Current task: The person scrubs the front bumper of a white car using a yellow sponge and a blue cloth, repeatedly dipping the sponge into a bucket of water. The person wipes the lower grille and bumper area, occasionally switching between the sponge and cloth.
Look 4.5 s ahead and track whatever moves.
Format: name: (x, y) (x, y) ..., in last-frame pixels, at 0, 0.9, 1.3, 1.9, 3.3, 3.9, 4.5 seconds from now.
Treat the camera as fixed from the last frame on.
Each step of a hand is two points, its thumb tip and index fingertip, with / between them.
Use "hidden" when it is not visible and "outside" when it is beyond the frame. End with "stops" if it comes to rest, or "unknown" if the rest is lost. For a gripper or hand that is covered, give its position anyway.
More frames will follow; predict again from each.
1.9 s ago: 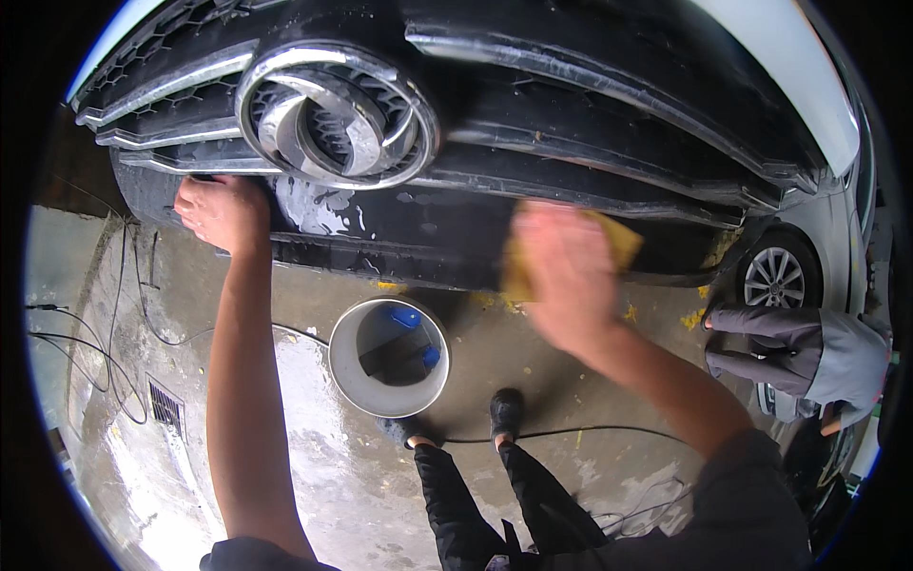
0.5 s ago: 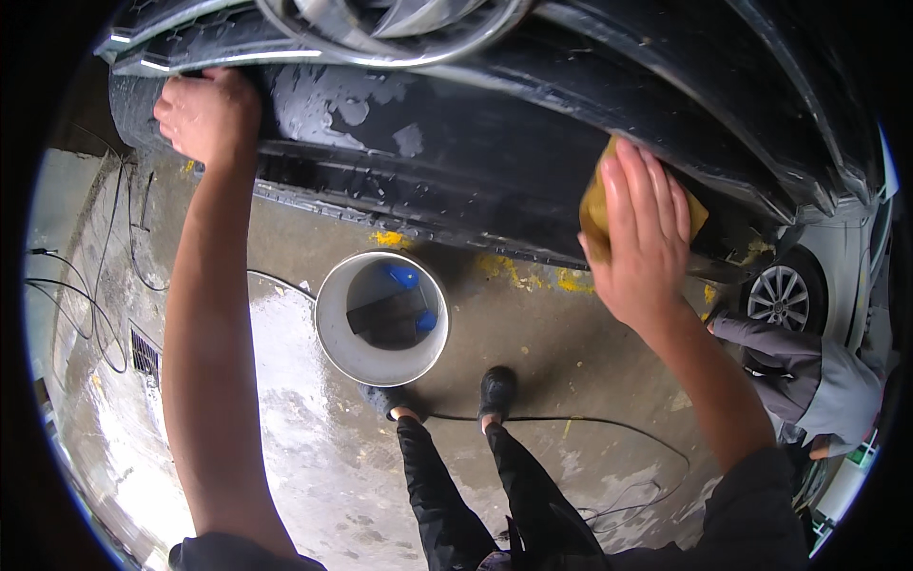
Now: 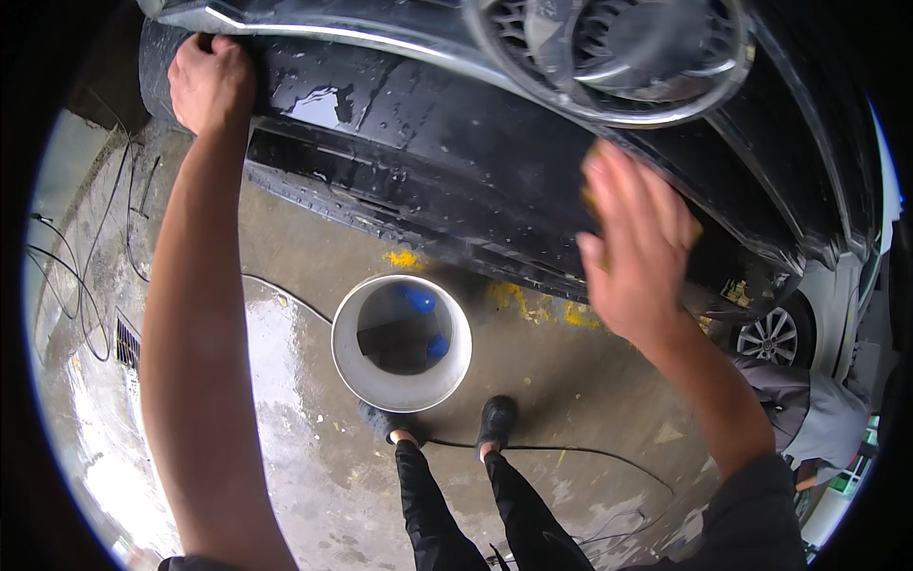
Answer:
yellow sponge pad: (639, 217) (502, 148) (634, 211) (594, 208) (406, 123) (619, 221) (605, 217)
blue cloth: (422, 304) (422, 304) (422, 304) (422, 304) (422, 304) (438, 301) (372, 349)
left hand: (224, 33)/(210, 34) (228, 32)/(215, 32) (235, 35)/(216, 34) (221, 40)/(200, 39) (241, 35)/(224, 27) (431, 308)/(417, 291) (330, 343)/(358, 313)
right hand: (591, 232)/(596, 160) (460, 194)/(448, 92) (576, 226)/(575, 158) (544, 244)/(559, 156) (373, 186)/(359, 86) (596, 248)/(625, 143) (569, 248)/(561, 176)

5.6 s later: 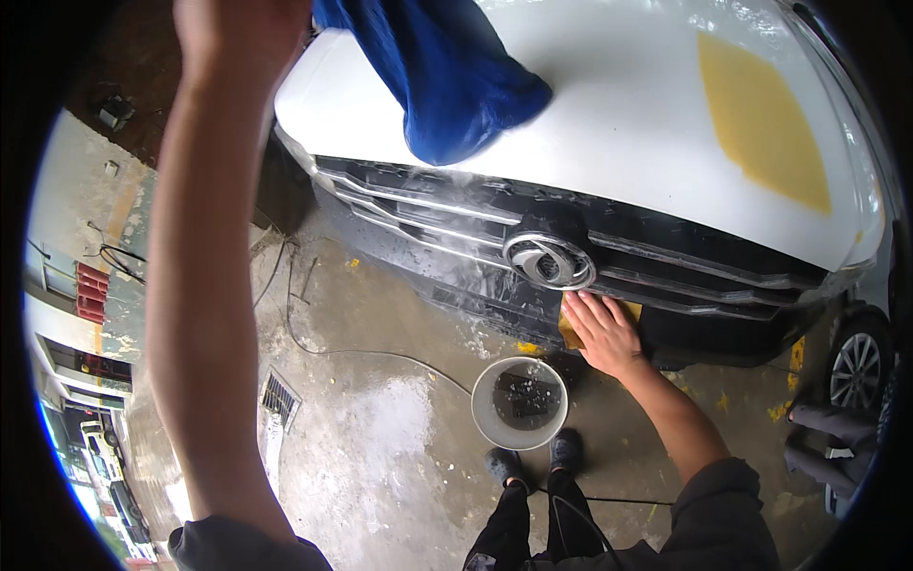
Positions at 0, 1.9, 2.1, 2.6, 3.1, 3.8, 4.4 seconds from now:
yellow sponge pad: (599, 320) (522, 279) (613, 312) (632, 323) (642, 336) (521, 278) (539, 286)
left hand: outside (482, 127)/(459, 105) (466, 130)/(445, 110) (448, 137)/(430, 122) (431, 145)/(415, 134) (414, 145)/(403, 137) (396, 135)/(391, 131)
right hand: (605, 338)/(594, 301) (501, 299)/(496, 255) (582, 328)/(581, 288) (594, 332)/(594, 296) (608, 342)/(616, 306) (500, 298)/(494, 257) (518, 298)/(510, 259)

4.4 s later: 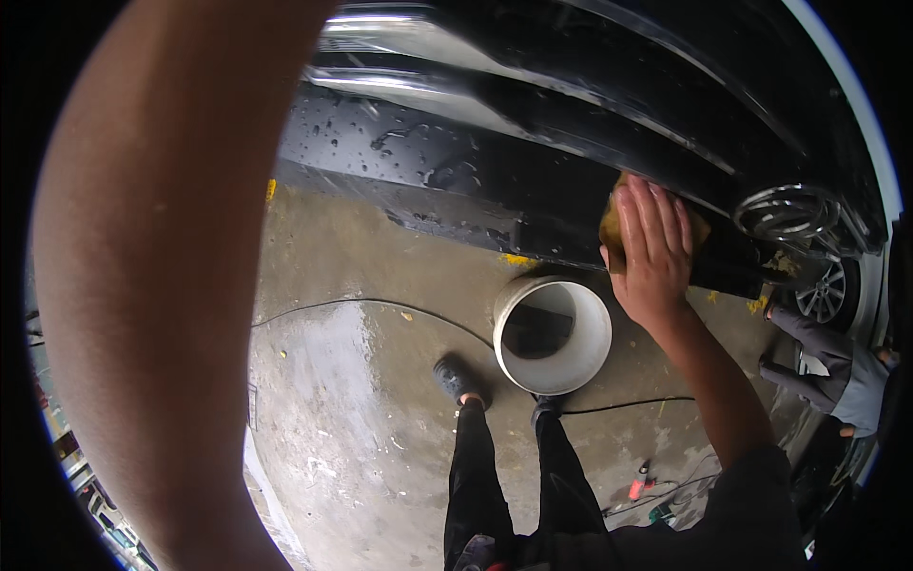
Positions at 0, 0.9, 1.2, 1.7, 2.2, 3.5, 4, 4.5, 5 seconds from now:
yellow sponge pad: (652, 226) (611, 209) (621, 203) (618, 209) (555, 199) (638, 229) (534, 195) (451, 158) (438, 146)
left hand: outside outside outside outside outside (255, 54)/(228, 73) (251, 42)/(231, 57) (253, 48)/(229, 52) (244, 50)/(222, 54)
right hand: (590, 239)/(599, 177) (553, 227)/(545, 159) (569, 219)/(543, 163) (549, 226)/(547, 158) (502, 225)/(497, 150) (572, 244)/(582, 179) (486, 218)/(470, 149) (429, 193)/(393, 120) (432, 174)/(393, 112)

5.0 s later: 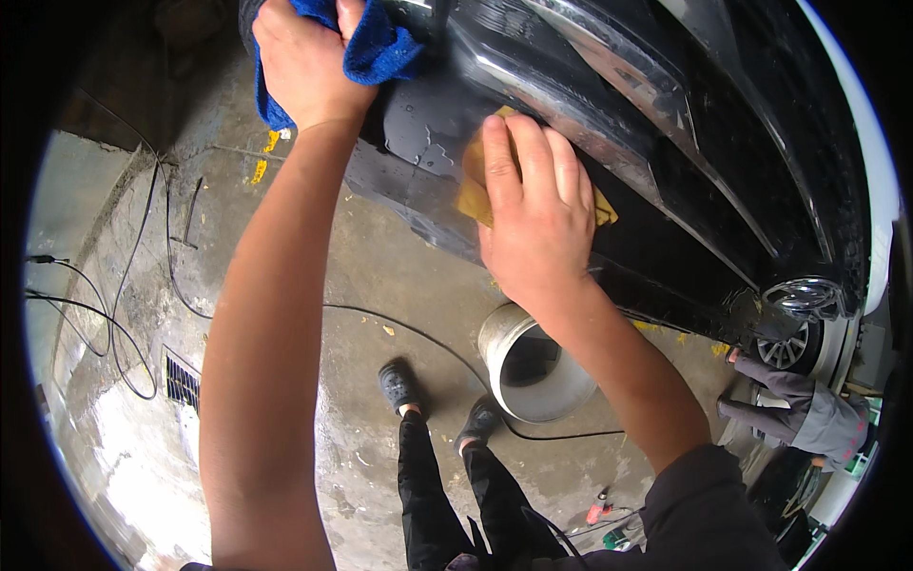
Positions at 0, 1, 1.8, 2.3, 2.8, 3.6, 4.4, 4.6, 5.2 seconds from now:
yellow sponge pad: (534, 178) (523, 183) (548, 203) (477, 172) (458, 166) (475, 158) (443, 177) (486, 202) (515, 195)
blue cloth: (342, 50) (328, 51) (334, 50) (338, 49) (343, 51) (344, 57) (629, 42) (625, 31) (290, 25)
left hand: outside (333, 1)/outside (342, 2)/outside outside outside (385, 74)/(314, 17) (526, 24)/outside (500, 27)/outside (331, 12)/outside
right hand: (510, 204)/(500, 130) (466, 196)/(469, 120) (489, 218)/(495, 142) (438, 194)/(427, 123) (433, 203)/(406, 137) (441, 212)/(435, 118) (430, 192)/(417, 139) (450, 193)/(441, 150) (468, 220)/(453, 162)

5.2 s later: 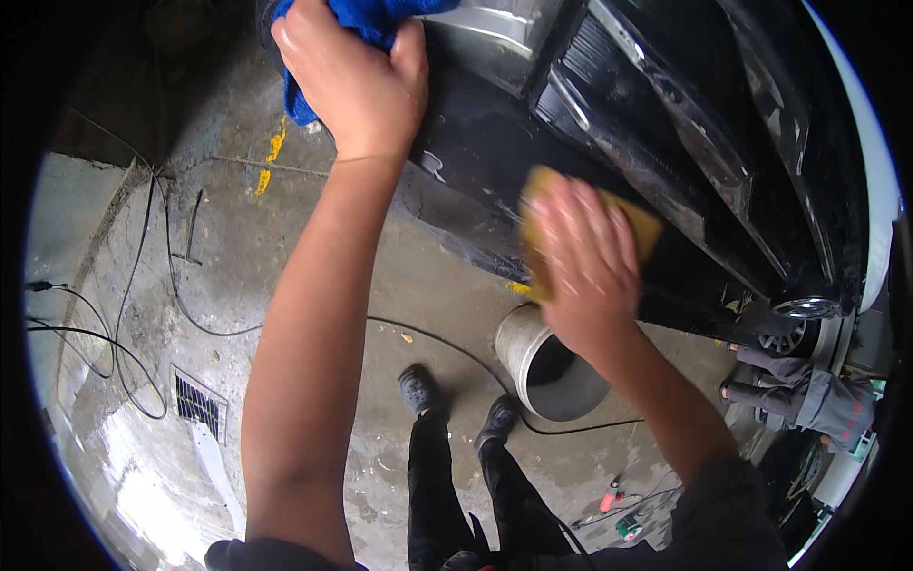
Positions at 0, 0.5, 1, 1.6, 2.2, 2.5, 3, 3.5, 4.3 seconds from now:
yellow sponge pad: (588, 234) (590, 244) (540, 199) (595, 254) (704, 310) (725, 339) (721, 324) (701, 287) (705, 307)
blue cloth: (349, 29) (356, 26) (355, 29) outside (288, 173) (510, 377) (556, 390) (549, 382) (550, 379)
left hand: (398, 18)/outside (397, 18)/outside (398, 15)/outside (361, 8)/outside (316, 177)/(283, 149) (517, 385)/(505, 361) (558, 405)/(561, 382) (546, 390)/(544, 377) (549, 388)/(544, 377)
right hand: (539, 254)/(530, 198) (545, 250)/(534, 193) (511, 233)/(498, 166) (560, 270)/(553, 214) (667, 325)/(701, 283) (711, 346)/(715, 324) (696, 335)/(700, 314) (671, 310)/(675, 293) (674, 319)/(670, 311)

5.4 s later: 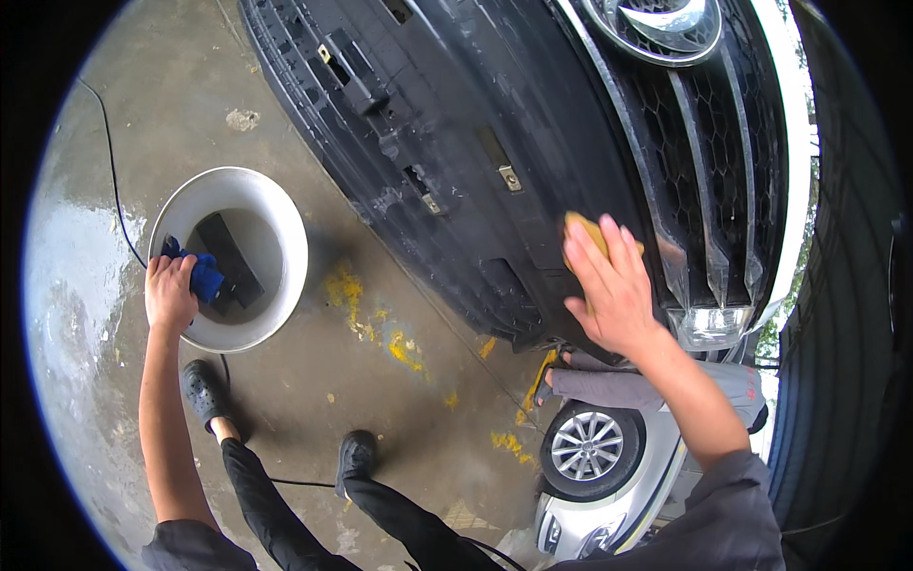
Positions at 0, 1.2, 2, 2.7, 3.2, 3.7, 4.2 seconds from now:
yellow sponge pad: (601, 248) (608, 254) (519, 75) outside outside outside outside
blue cloth: (197, 276) (199, 277) (201, 284) (211, 282) (206, 290) stops
left hand: (181, 294)/(187, 263) (187, 296)/(191, 267) (197, 301)/(197, 278) (202, 299)/(200, 281) stops
right hand: (561, 294)/(555, 231) (580, 273)/(579, 217) (486, 107)/(470, 36) outside (450, 34)/outside (451, 31)/outside (426, 9)/outside

